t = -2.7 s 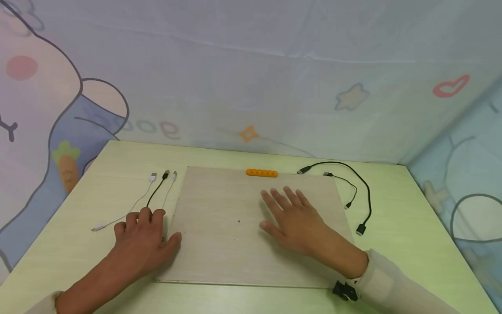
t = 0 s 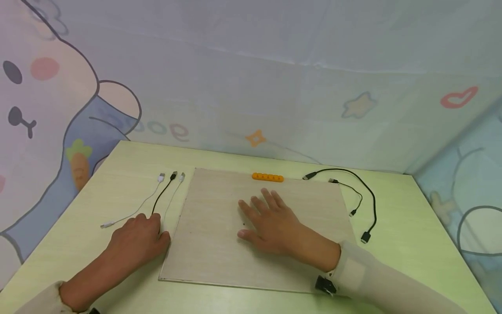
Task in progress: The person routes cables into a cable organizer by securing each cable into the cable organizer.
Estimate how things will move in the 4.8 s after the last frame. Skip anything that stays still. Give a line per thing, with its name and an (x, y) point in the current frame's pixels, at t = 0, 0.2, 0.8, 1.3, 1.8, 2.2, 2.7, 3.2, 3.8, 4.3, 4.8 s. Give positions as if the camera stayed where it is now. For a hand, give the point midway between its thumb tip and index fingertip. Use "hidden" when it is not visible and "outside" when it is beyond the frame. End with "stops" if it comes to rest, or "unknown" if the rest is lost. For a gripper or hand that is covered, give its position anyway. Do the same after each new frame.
right hand: (240, 213) (237, 215) (231, 217) (225, 213) (218, 206) (211, 202) (206, 196) (201, 190) (199, 186) (195, 184) (188, 180)

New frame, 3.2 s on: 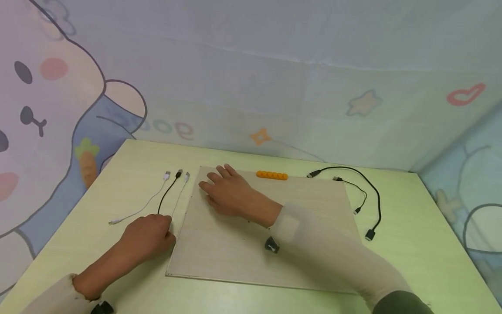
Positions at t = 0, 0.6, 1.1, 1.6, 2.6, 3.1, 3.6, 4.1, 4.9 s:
right hand: (206, 188) (203, 184) (200, 182) (193, 177) (192, 178) (192, 179) (189, 173) (192, 172) (195, 173)

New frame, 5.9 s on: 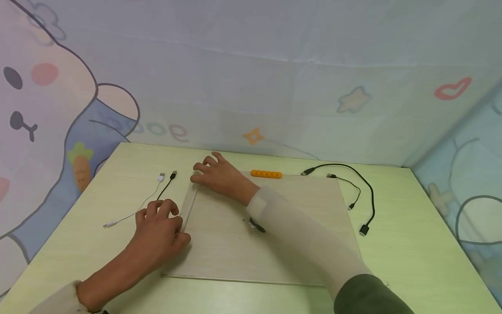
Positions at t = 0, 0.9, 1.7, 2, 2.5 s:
short white cable: (191, 205) (209, 204) (221, 200) (225, 197) (231, 196)
left hand: (180, 234) (202, 234) (217, 230) (218, 227) (224, 225)
right hand: (203, 175) (214, 179) (226, 174) (230, 174) (236, 174)

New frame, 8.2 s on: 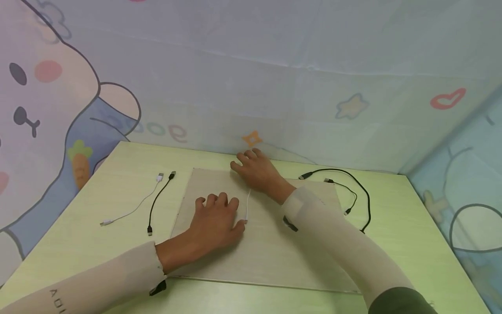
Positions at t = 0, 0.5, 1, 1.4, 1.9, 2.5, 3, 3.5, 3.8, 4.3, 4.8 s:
left hand: (236, 212) (224, 213) (215, 218) (208, 220) (193, 221) (173, 223) (158, 226) (152, 226) (152, 225) (150, 227) (152, 230)
right hand: (239, 167) (230, 171) (216, 179) (210, 182) (206, 183) (196, 182) (191, 179) (179, 175) (176, 176) (181, 179) (182, 178)

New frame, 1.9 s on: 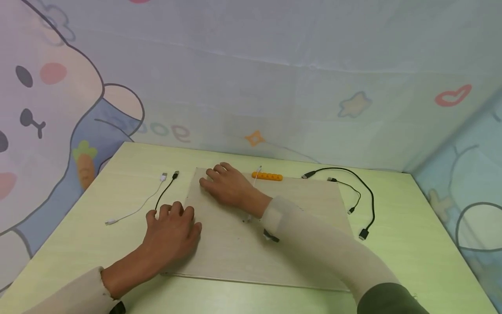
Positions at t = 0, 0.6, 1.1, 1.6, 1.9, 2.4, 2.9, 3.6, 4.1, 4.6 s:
short black cable: (158, 201) (158, 201) (158, 201) (158, 201) (156, 202) (157, 201) (166, 204) (166, 203) (170, 203) (180, 202)
left hand: (196, 220) (177, 222) (162, 226) (156, 226) (156, 225) (153, 226) (156, 229) (159, 232) (167, 223) (172, 226)
right hand: (209, 182) (199, 181) (194, 178) (182, 175) (179, 176) (184, 179) (185, 178) (182, 174) (188, 173) (194, 173)

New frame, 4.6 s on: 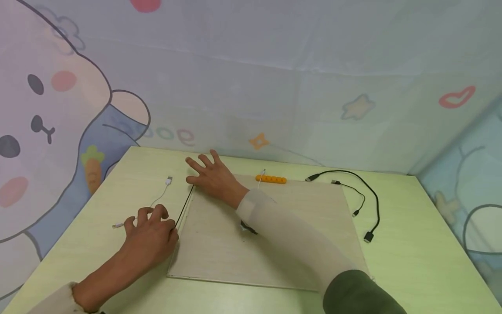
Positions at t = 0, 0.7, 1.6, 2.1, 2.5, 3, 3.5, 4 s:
short black cable: (185, 205) (200, 205) (217, 204) (224, 204) (231, 203) (241, 201) (248, 199) (256, 197)
left hand: (177, 229) (192, 232) (212, 233) (218, 230) (225, 229) (236, 228) (244, 225) (251, 222)
right hand: (199, 177) (209, 177) (222, 178) (231, 178) (237, 177) (245, 177) (253, 175) (258, 174)

